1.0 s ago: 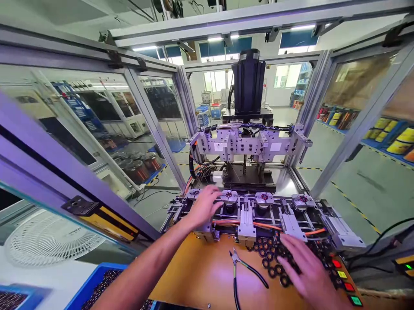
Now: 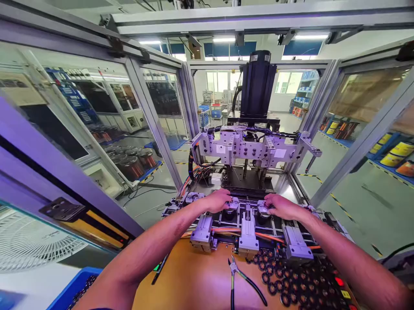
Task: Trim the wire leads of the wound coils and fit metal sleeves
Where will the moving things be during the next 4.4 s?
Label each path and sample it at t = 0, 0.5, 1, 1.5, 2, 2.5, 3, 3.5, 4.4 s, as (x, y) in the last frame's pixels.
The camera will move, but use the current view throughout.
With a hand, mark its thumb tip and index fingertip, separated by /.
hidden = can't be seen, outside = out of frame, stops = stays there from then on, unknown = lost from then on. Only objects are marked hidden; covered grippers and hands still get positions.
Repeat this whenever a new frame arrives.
copper-wound ring coil: (231, 201) (183, 277) (187, 276) (187, 274) stops
copper-wound ring coil: (245, 241) (216, 295) (197, 282) (195, 278) (193, 274) stops
copper-wound ring coil: (307, 210) (307, 210) (296, 213) (306, 210) (261, 242) (197, 288) (197, 288) (197, 287) (197, 285)
black core with metal sleeve: hidden hidden hidden hidden hidden (267, 280) (223, 304) (199, 292) (194, 196)
left hand: (233, 205)/(235, 200) (186, 277)/(189, 283) (195, 284)/(192, 266) unknown

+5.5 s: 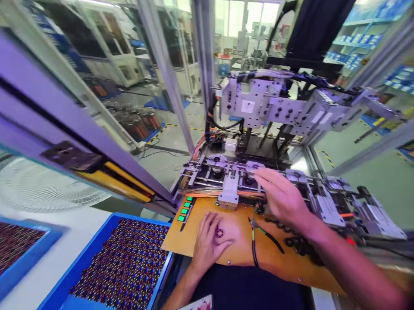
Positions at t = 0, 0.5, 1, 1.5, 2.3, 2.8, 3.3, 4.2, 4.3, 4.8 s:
black core with metal sleeve: hidden (296, 243) (281, 267) (264, 251) (256, 166) stops
black core with metal sleeve: hidden hidden hidden hidden hidden hidden hidden (302, 265) (300, 266) (314, 184)
left hand: (228, 240)/(220, 218) (241, 238)/(241, 225) (288, 277)/(288, 258) (268, 260)/(268, 242) (222, 238)/(223, 228) (224, 236)/(225, 228) (248, 202)/(252, 192) (309, 279)/(311, 258) (310, 283)/(310, 261) (263, 252)/(265, 232)
right hand: (265, 190)/(250, 179) (294, 245)/(288, 244) (287, 271)/(283, 271) (267, 256)/(263, 260) (253, 170)/(253, 167) (253, 171)/(253, 168) (283, 175)/(268, 164) (308, 271)/(304, 270) (309, 276)/(306, 275) (315, 195)/(308, 199)

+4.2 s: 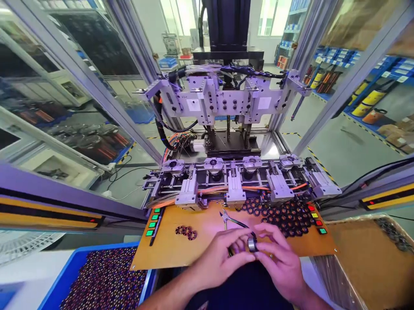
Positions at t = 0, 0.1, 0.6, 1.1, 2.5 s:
black core with metal sleeve: (252, 244) (245, 246) (257, 167) (252, 160) (252, 161)
left hand: (253, 255)/(256, 234) (252, 258)/(253, 238) (216, 243)/(214, 224) (209, 242)/(209, 229) (220, 247)/(221, 238)
right hand: (259, 247)/(254, 247) (251, 252)/(247, 252) (257, 177)/(254, 182) (250, 162)/(250, 161) (264, 227)/(259, 226)

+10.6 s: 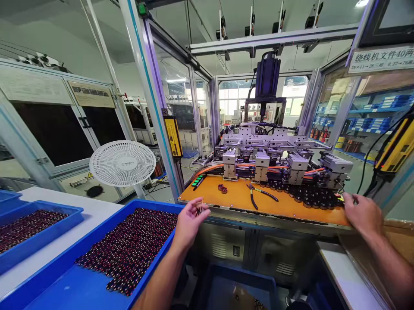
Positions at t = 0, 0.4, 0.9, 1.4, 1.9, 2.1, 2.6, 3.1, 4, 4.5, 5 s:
copper-wound ring coil: (197, 209) (231, 280) (237, 295) (237, 296) (235, 297) (233, 294) (244, 303) (246, 303) (248, 309) outside outside
left hand: (211, 208)/(204, 199) (240, 287)/(241, 248) outside/(241, 259) outside/(232, 262) outside/(229, 262) (242, 308)/(225, 260) outside/(235, 272) outside/(247, 290) outside/(251, 301) outside/(255, 307) outside
right hand: (341, 190)/(341, 200) (254, 283)/(243, 270) outside outside (239, 298)/outside (246, 301)/outside (247, 300)/outside (253, 300)/outside (253, 307)/outside outside (264, 297)/(270, 306)

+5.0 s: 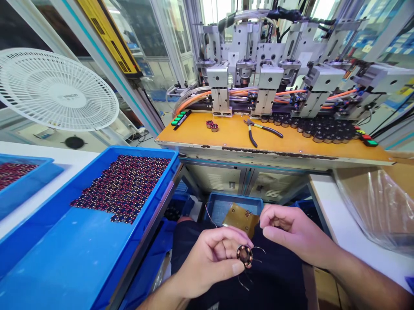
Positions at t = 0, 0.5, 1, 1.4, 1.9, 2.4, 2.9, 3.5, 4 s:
copper-wound ring coil: (245, 256) (249, 260) (247, 256) (245, 260) (244, 264) (244, 266) (245, 266) (243, 274) (243, 271)
left hand: (246, 270)/(249, 245) (250, 276)/(253, 249) (247, 273)/(250, 246) (245, 279)/(249, 247) (249, 289)/(251, 252) (252, 295)/(252, 261) (252, 300)/(253, 264) outside/(248, 266) outside/(249, 268)
right hand: (259, 230)/(264, 236) (240, 236)/(253, 248) (250, 246)/(256, 256) (250, 248)/(259, 265) (251, 256)/(261, 273) (254, 257)/(264, 277) (252, 260)/(262, 279) (261, 281)/(256, 273) (256, 279)/(253, 278)

